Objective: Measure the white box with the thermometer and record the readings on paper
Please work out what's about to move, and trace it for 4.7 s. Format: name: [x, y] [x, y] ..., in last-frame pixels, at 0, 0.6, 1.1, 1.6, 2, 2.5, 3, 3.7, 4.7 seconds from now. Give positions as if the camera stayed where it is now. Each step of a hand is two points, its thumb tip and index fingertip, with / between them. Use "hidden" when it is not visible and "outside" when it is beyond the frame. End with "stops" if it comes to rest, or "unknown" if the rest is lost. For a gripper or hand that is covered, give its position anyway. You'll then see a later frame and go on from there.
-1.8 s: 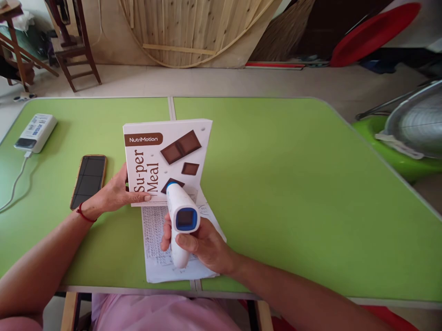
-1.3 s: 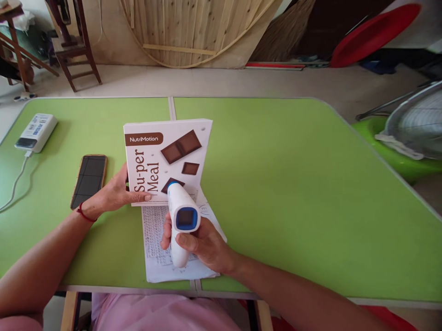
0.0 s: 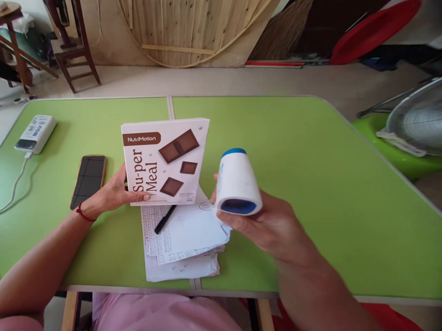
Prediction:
white NutriMotion box: [164, 162] [164, 162] [164, 162] [152, 137] [165, 145] stops
white and blue infrared thermometer: [238, 184] [211, 183] [220, 184] stops
black pen: [165, 219] [165, 219] [165, 219] [160, 209] [172, 212] [206, 210] stops
left hand: [153, 199]/[153, 178] [152, 199]/[152, 177] [152, 199]/[151, 175] [148, 182]/[132, 152] [150, 182]/[143, 168] [147, 183]/[144, 171] [150, 185]/[145, 175] [144, 181]/[143, 173] [144, 181]/[143, 173]
right hand: [215, 211]/[213, 198] [222, 190]/[206, 175] [201, 202]/[194, 211] [188, 206]/[170, 199] [190, 207]/[180, 210] [182, 207]/[185, 207] [183, 205]/[188, 211] stops

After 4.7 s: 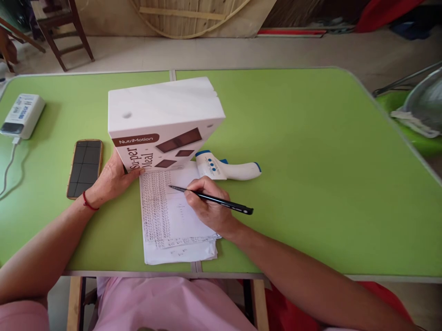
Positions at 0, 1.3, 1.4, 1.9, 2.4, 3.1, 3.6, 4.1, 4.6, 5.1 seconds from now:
white NutriMotion box: [164, 124] [163, 124] [163, 124] [163, 123] [164, 124] [163, 125] [169, 144] [172, 163] stops
white and blue infrared thermometer: [225, 168] [225, 168] [225, 168] [225, 168] [225, 168] [225, 168] [225, 168] [222, 172] [219, 208] [202, 199]
black pen: [211, 199] [214, 197] [216, 198] [213, 197] [213, 197] [201, 209] [202, 222] stops
left hand: [143, 168]/[141, 159] [145, 168]/[141, 159] [144, 168]/[141, 160] [145, 168]/[142, 159] [144, 168]/[142, 160] [148, 168]/[142, 157] [150, 189]/[149, 152] [150, 201]/[159, 163] [152, 204]/[153, 179] [152, 203]/[153, 181]
right hand: [186, 190]/[191, 197] [190, 190]/[194, 197] [190, 190]/[195, 197] [189, 189]/[192, 195] [189, 189]/[193, 195] [208, 193]/[186, 187] [213, 196]/[201, 200] [222, 178]/[217, 165] [202, 236]/[190, 215] [178, 227]/[180, 223]

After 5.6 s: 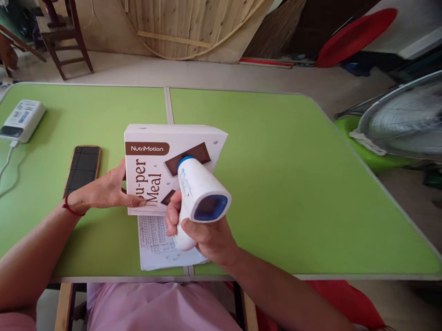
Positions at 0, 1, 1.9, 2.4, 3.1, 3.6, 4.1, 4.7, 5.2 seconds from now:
white NutriMotion box: [169, 168] [169, 168] [158, 141] [157, 133] [162, 138] [160, 135] [164, 135] stops
white and blue infrared thermometer: [200, 196] [200, 196] [251, 168] [208, 175] [216, 175] stops
black pen: [194, 220] [194, 220] [194, 220] [194, 220] [191, 213] [211, 188] [202, 199] [196, 199] [199, 198]
left hand: [149, 206]/[151, 185] [150, 207]/[154, 177] [145, 187]/[142, 158] [143, 174]/[134, 163] [141, 172]/[138, 161] [138, 178]/[138, 162] stops
right hand: [174, 224]/[172, 217] [175, 224]/[169, 213] [228, 195]/[231, 166] [214, 184]/[202, 167] [200, 194]/[187, 200] [180, 194]/[178, 196] [171, 196]/[173, 200] stops

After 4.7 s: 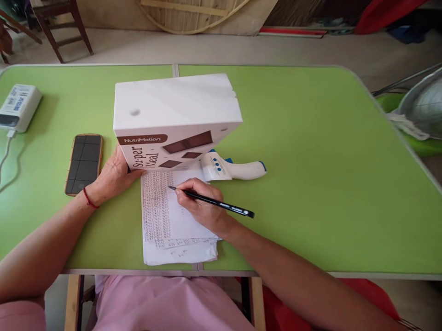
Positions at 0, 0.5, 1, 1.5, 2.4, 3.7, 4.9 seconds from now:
white NutriMotion box: [173, 122] [173, 122] [173, 122] [173, 121] [172, 121] [173, 121] [166, 130]
black pen: [211, 200] [214, 199] [213, 200] [215, 199] [217, 200] [216, 200] [200, 218]
left hand: [143, 170]/[142, 158] [141, 169]/[142, 156] [141, 169]/[141, 156] [140, 169]/[142, 155] [140, 169]/[142, 155] [143, 169]/[143, 157] [152, 165]/[137, 142]
right hand: [178, 190]/[179, 196] [180, 188]/[180, 195] [180, 190]/[180, 196] [182, 188]/[182, 196] [184, 188]/[185, 196] [183, 189]/[184, 195] [203, 198]/[185, 193]

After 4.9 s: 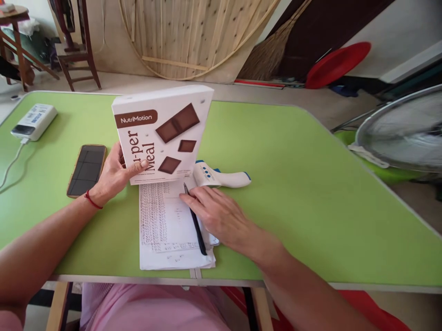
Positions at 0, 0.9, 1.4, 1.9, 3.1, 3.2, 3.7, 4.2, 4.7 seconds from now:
white NutriMotion box: [162, 135] [172, 152] [170, 152] [172, 152] [177, 151] [170, 151] [167, 138] [170, 142] [173, 141]
white and blue infrared thermometer: [220, 177] [252, 180] [198, 171] [199, 175] [275, 167] [243, 171] [208, 180] [215, 182] [215, 182]
black pen: [195, 220] [178, 221] [178, 221] [178, 221] [178, 221] [178, 221] [178, 221] [177, 220] [212, 199]
left hand: [150, 162]/[138, 147] [155, 178]/[145, 150] [157, 177]/[150, 156] [158, 180]/[152, 158] [159, 180]/[155, 158] [158, 177]/[154, 156] [154, 174]/[143, 145] [158, 178]/[150, 160] [156, 184]/[154, 157]
right hand: [198, 200]/[181, 197] [203, 205]/[203, 183] [167, 192]/[170, 177] [165, 199]/[171, 187] [222, 196]/[229, 176] [230, 193]/[231, 179] [218, 189]/[201, 171] [184, 200]/[173, 201] [181, 196]/[182, 196]

